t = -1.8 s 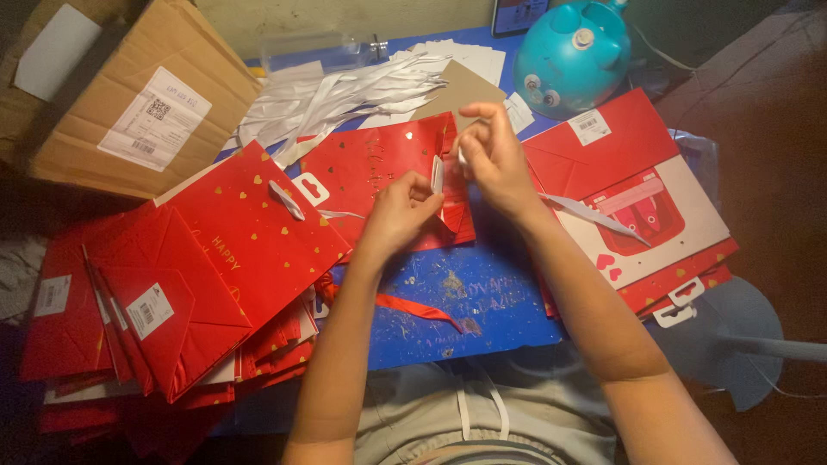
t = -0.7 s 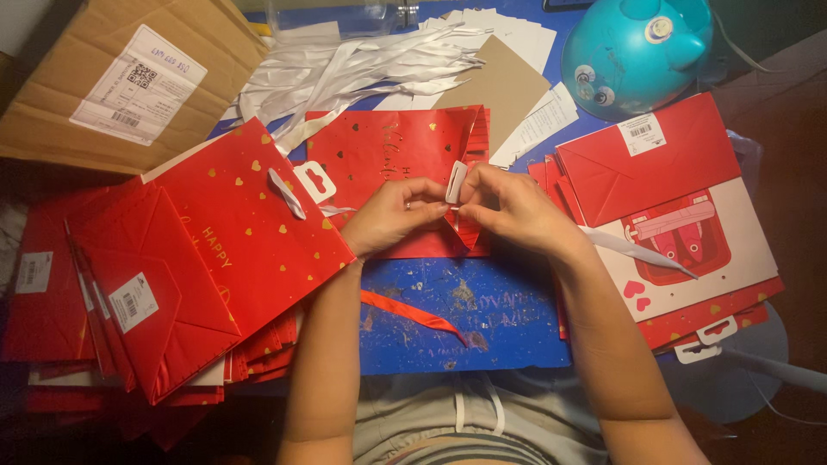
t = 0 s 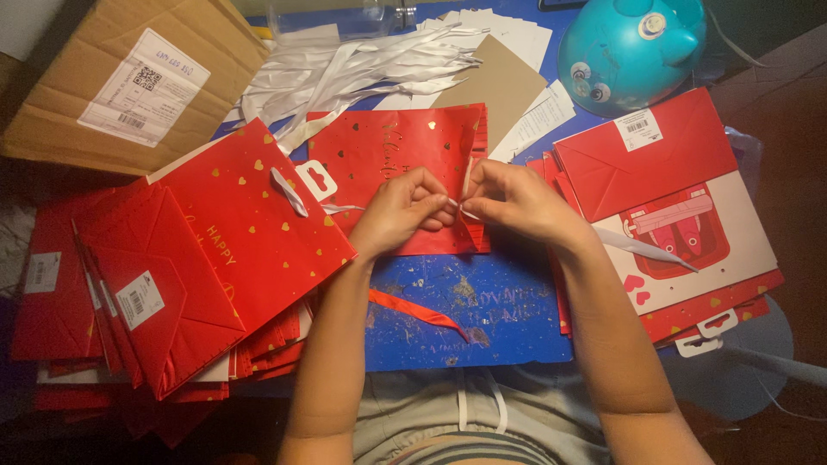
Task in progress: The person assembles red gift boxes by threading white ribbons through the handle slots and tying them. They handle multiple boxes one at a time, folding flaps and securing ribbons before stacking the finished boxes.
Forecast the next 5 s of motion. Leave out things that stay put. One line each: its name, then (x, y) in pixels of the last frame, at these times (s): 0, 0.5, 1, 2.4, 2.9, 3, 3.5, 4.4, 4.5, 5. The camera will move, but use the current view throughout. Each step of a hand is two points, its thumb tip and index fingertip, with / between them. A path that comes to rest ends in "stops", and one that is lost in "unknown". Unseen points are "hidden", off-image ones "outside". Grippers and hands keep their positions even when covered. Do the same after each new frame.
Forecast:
red gift bag with gold hearts: (401, 174) (401, 171) (402, 172) (403, 166) (401, 167) (402, 167) (400, 170) (417, 194) (409, 188) (397, 189)
white satin ribbon: (610, 239) (562, 222) (460, 189) (428, 155) (408, 151) (409, 150) (394, 154) (384, 165) (393, 165) (448, 173)
left hand: (443, 195)/(442, 198) (453, 199)/(458, 181) (439, 166)/(439, 171) (461, 188)/(459, 173) (446, 165)/(445, 158) (460, 187)/(453, 162) (451, 167)/(445, 159) (359, 135)/(353, 110) (382, 138)/(377, 112) (453, 166)/(460, 141)
right hand: (467, 207)/(469, 200) (480, 176)/(486, 193) (476, 191)/(482, 167) (483, 176)/(488, 170) (485, 175)/(489, 171) (483, 177)/(486, 172) (484, 174)/(485, 171) (504, 183)/(492, 176) (499, 163)/(502, 140) (455, 196)/(454, 183)

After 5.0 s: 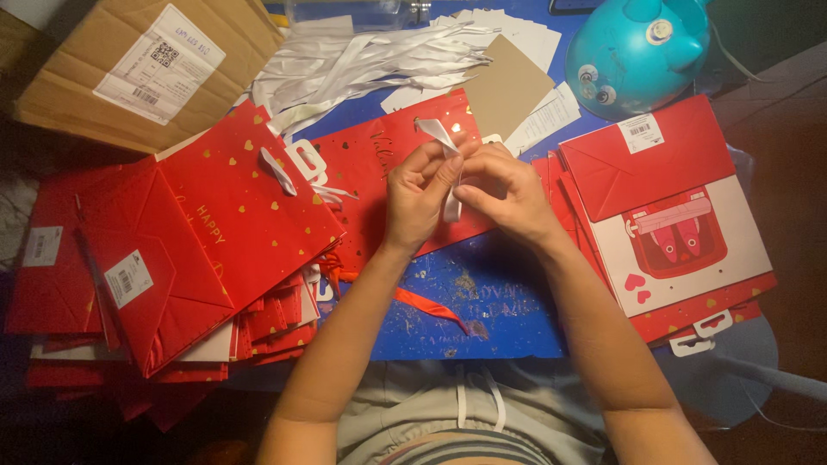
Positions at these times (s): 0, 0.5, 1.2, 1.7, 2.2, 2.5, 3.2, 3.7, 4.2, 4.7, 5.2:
red gift bag with gold hearts: (398, 181) (398, 181) (398, 181) (402, 180) (404, 180) (406, 186) (402, 195) stops
white satin ribbon: (451, 168) (434, 172) (417, 179) (441, 174) (445, 196) (455, 205) (447, 211) (439, 173) stops
left hand: (457, 161)/(465, 137) (402, 133)/(410, 117) (406, 184)/(408, 162) (435, 155)/(429, 125) (443, 155)/(438, 157) (452, 162)/(448, 162) (456, 166)/(452, 164) (455, 167)/(443, 165) (449, 166)/(441, 162) (447, 165)/(439, 158) (429, 156)/(435, 142)
right hand: (457, 191)/(457, 178) (476, 209)/(473, 223) (471, 177)/(454, 160) (502, 148)/(503, 125) (486, 154)/(484, 142) (491, 145)/(480, 142) (470, 162)/(463, 153) (483, 148)/(482, 144) stops

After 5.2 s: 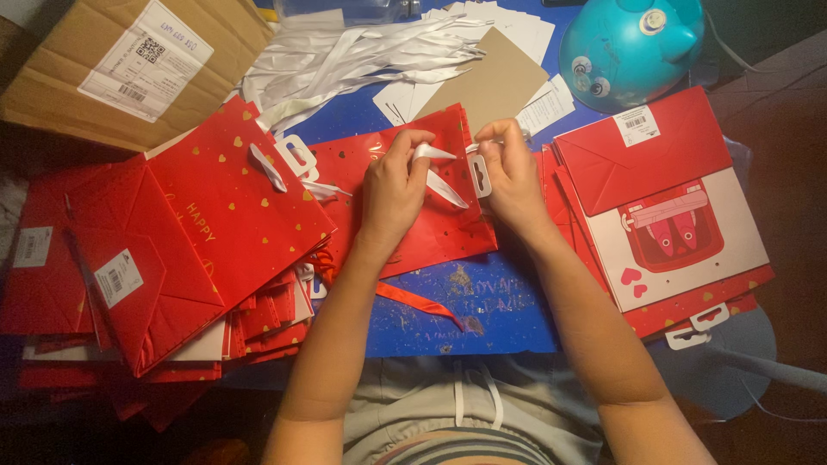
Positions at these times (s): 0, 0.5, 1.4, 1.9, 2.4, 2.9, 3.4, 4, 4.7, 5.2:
red gift bag with gold hearts: (401, 196) (401, 194) (402, 194) (403, 194) (384, 166) (403, 164) (405, 163) (406, 171) (497, 109) (415, 179)
white satin ribbon: (434, 165) (443, 163) (461, 163) (484, 146) (456, 162) (462, 130) (451, 155) (445, 147) hidden hidden
left hand: (424, 152)/(430, 138) (438, 168)/(437, 145) (470, 195)/(445, 139) (479, 204)/(456, 130) (459, 188)/(457, 138) (448, 190)/(442, 127) (437, 188)/(433, 122) (408, 177)/(397, 128) (483, 296)/(493, 297) (471, 162)/(466, 151)
right hand: (485, 143)/(480, 139) (486, 141)/(484, 142) (484, 141)/(483, 140) (519, 121)/(512, 112) (472, 172)/(443, 165) (497, 200)/(477, 152) (487, 187)/(455, 164) (475, 165)/(468, 163) (590, 116)/(579, 91) (489, 150)/(490, 163)

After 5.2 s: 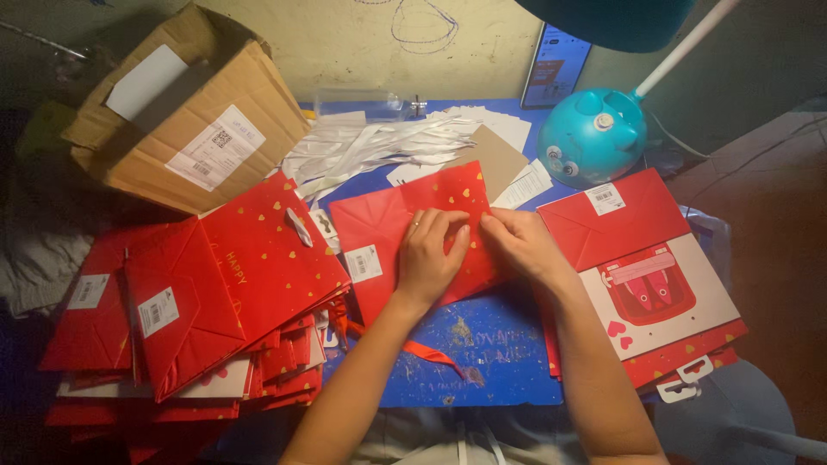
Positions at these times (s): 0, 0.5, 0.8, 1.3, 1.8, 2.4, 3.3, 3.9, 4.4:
red gift bag with gold hearts: (420, 243) (432, 245) (434, 246) (430, 246) (419, 247) (406, 244) (405, 251) (407, 257) (408, 259)
white satin ribbon: hidden hidden (428, 153) (451, 155) (693, 229) (489, 276) (487, 316) (490, 330) (493, 334)
left hand: (469, 229)/(464, 219) (496, 229)/(468, 231) (514, 241)/(476, 230) (508, 236)/(470, 226) (512, 247)/(463, 208) (467, 247)/(457, 231) (456, 263)/(452, 254) (460, 276)/(455, 265) (463, 280)/(456, 269)
right hand: (485, 220)/(486, 232) (498, 223)/(514, 242) (469, 158)/(470, 155) (532, 136)/(535, 128) (824, 231)/(823, 207) (486, 221)/(481, 217) (470, 268)/(478, 261) (481, 271)/(481, 264) (487, 279)/(486, 269)

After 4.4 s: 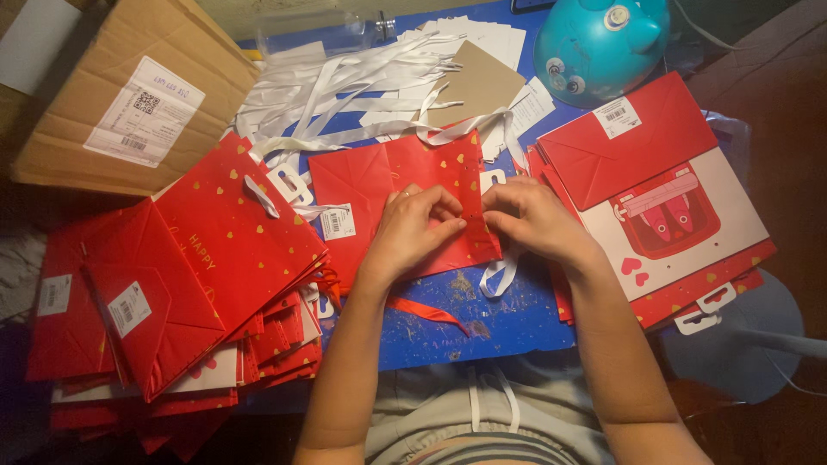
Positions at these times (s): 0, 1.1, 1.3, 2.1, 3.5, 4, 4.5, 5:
white satin ribbon: (498, 276) (496, 273) (499, 259) (480, 210) (429, 181) (430, 179) (386, 177) (428, 185)
left hand: (462, 225)/(453, 214) (472, 211)/(461, 204) (460, 190)/(456, 188) (479, 208)/(467, 196) (453, 165)/(452, 166) (436, 162)/(441, 153) (338, 152)/(336, 130) (410, 152)/(411, 135)
right hand: (488, 221)/(485, 210) (481, 200)/(486, 207) (477, 197)/(490, 206) (488, 181)/(482, 179) (487, 174)/(484, 175) (487, 174)/(481, 174) (491, 178)/(497, 184) (489, 173)/(489, 174)

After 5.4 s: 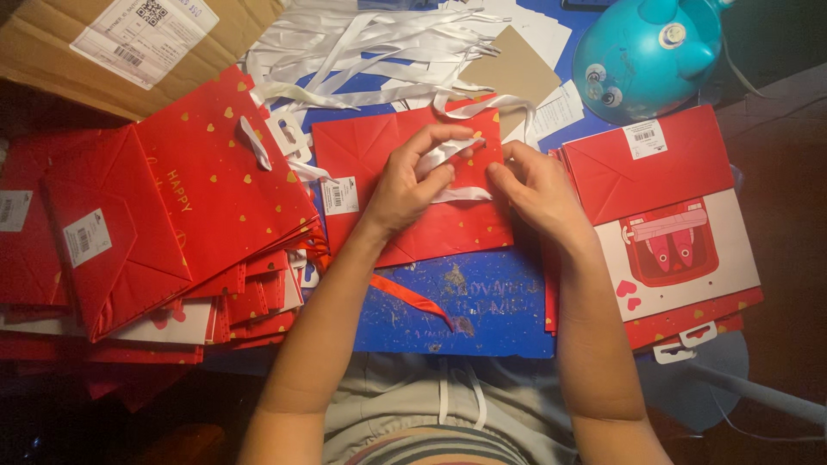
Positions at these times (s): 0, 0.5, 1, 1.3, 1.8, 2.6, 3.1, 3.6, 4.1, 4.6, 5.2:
red gift bag with gold hearts: (412, 185) (411, 185) (405, 191) (406, 192) (402, 195) (400, 198) stops
white satin ribbon: (442, 163) (451, 165) (466, 172) (435, 158) (444, 158) (440, 156) (457, 166) (473, 159) (479, 155) (499, 145) (481, 159)
left hand: (456, 164)/(469, 133) (467, 162)/(473, 131) (483, 167)/(483, 143) (463, 152)/(471, 139) (458, 156)/(459, 152) (474, 163)/(452, 152) (481, 171)/(460, 161) (486, 179)/(450, 160) (473, 171)/(451, 160) (471, 174)/(454, 158) (476, 188)/(461, 153)
right hand: (492, 168)/(492, 165) (493, 169)/(493, 161) (485, 175)/(482, 162) (485, 173)/(485, 153) (485, 174)/(481, 139) (480, 168)/(477, 156) (485, 154)/(481, 149) (496, 149)/(493, 148) (486, 160)/(488, 134) (501, 150)/(500, 135) (484, 156)/(483, 154)

